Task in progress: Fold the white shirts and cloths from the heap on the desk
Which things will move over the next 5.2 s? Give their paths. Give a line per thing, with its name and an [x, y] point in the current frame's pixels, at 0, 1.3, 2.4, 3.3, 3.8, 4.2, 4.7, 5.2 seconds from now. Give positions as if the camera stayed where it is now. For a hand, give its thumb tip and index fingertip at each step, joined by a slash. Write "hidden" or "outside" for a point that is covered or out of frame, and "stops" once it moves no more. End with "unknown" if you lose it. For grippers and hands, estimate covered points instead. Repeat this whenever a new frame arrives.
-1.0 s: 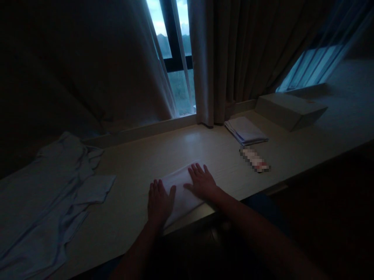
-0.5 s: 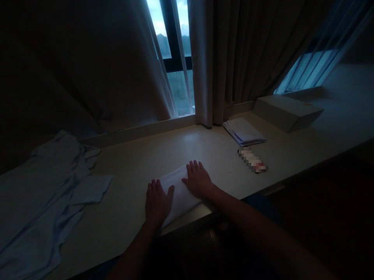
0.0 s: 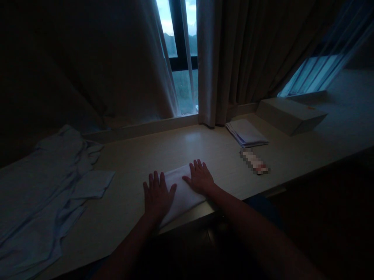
left hand: [176, 185]/[163, 174] [162, 180]/[156, 180] [159, 180]/[156, 180] [160, 176]/[160, 179] unknown

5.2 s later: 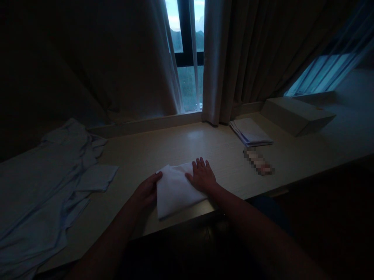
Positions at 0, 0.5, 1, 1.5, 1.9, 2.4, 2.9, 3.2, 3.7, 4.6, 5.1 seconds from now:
left hand: [166, 176]/[169, 173] [160, 173]/[161, 176] [161, 180]/[157, 179] [182, 185]/[167, 176] [175, 187]/[163, 180] [172, 180]/[170, 171] [173, 182]/[165, 173] [173, 183]/[165, 173] [178, 181]/[181, 168] [167, 185]/[159, 174] [165, 188]/[165, 176]

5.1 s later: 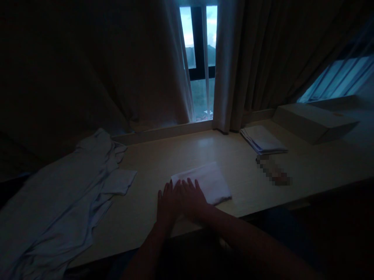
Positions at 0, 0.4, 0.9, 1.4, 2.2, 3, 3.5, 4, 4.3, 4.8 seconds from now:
folded white cloth: [199, 188] [198, 190] [197, 190] [199, 199] [206, 213] [204, 194] stops
left hand: [179, 194]/[180, 182] [181, 193]/[180, 181] [180, 194]/[179, 182] [180, 206]/[181, 193] [173, 236]/[179, 219] [178, 187]/[179, 189] [185, 208]/[184, 196] [185, 210]/[185, 198] [181, 205]/[182, 199] [184, 191]/[183, 195]
right hand: [181, 196]/[180, 183] [208, 190]/[206, 176] [217, 194]/[220, 178] [219, 216]/[223, 192] [243, 219]/[237, 208] [218, 170]/[220, 164] [191, 218]/[193, 209] [192, 207]/[190, 208] [204, 213]/[198, 208] [240, 197]/[237, 183]

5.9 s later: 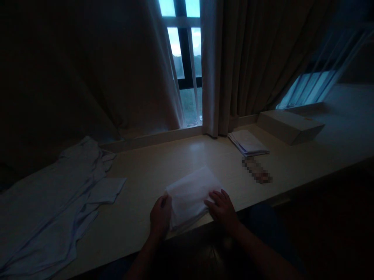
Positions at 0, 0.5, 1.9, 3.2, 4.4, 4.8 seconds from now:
left hand: [171, 200]/[170, 199] [175, 229]/[175, 218] [175, 217]/[174, 209] [190, 197]/[173, 188] stops
right hand: [211, 207]/[205, 203] [188, 220]/[183, 216] [201, 197]/[203, 181] [203, 168]/[206, 168] [203, 168]/[207, 171] [205, 170]/[206, 170]

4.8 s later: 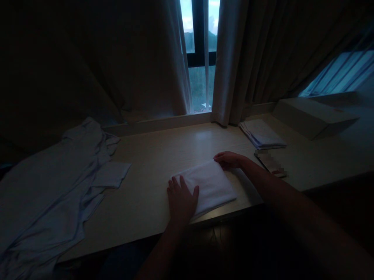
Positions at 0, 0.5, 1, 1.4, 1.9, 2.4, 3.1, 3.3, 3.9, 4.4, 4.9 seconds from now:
left hand: [198, 188]/[181, 177] [198, 188]/[181, 177] [203, 178]/[193, 165] [201, 182]/[189, 171] [196, 185]/[182, 174] unknown
right hand: [215, 161]/[215, 161] [214, 162]/[216, 160] [215, 161]/[215, 159] [215, 161]/[216, 158] [216, 160]/[215, 158] [206, 161]/[208, 156] [200, 176]/[202, 164] [199, 178]/[201, 165] [202, 192]/[199, 177] [201, 195]/[199, 177] [200, 201]/[197, 181]

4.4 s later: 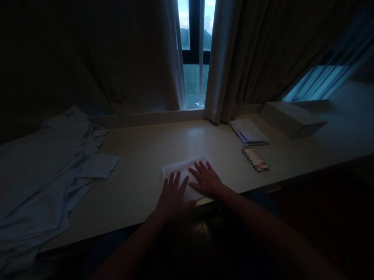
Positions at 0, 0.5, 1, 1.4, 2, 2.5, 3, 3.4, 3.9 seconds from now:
left hand: [194, 202]/[189, 178] [187, 185]/[178, 169] [186, 184]/[177, 169] [191, 173]/[187, 163] [182, 180]/[171, 168] [179, 181]/[171, 169] [182, 179]/[171, 168] [181, 180]/[171, 168] [177, 199]/[178, 183]
right hand: [190, 185]/[190, 169] [189, 190]/[188, 172] [187, 189]/[184, 171] [187, 190]/[185, 170] [186, 190]/[183, 170] [176, 179]/[176, 166] [196, 167]/[197, 155] [196, 168]/[198, 157] [198, 175]/[200, 162]

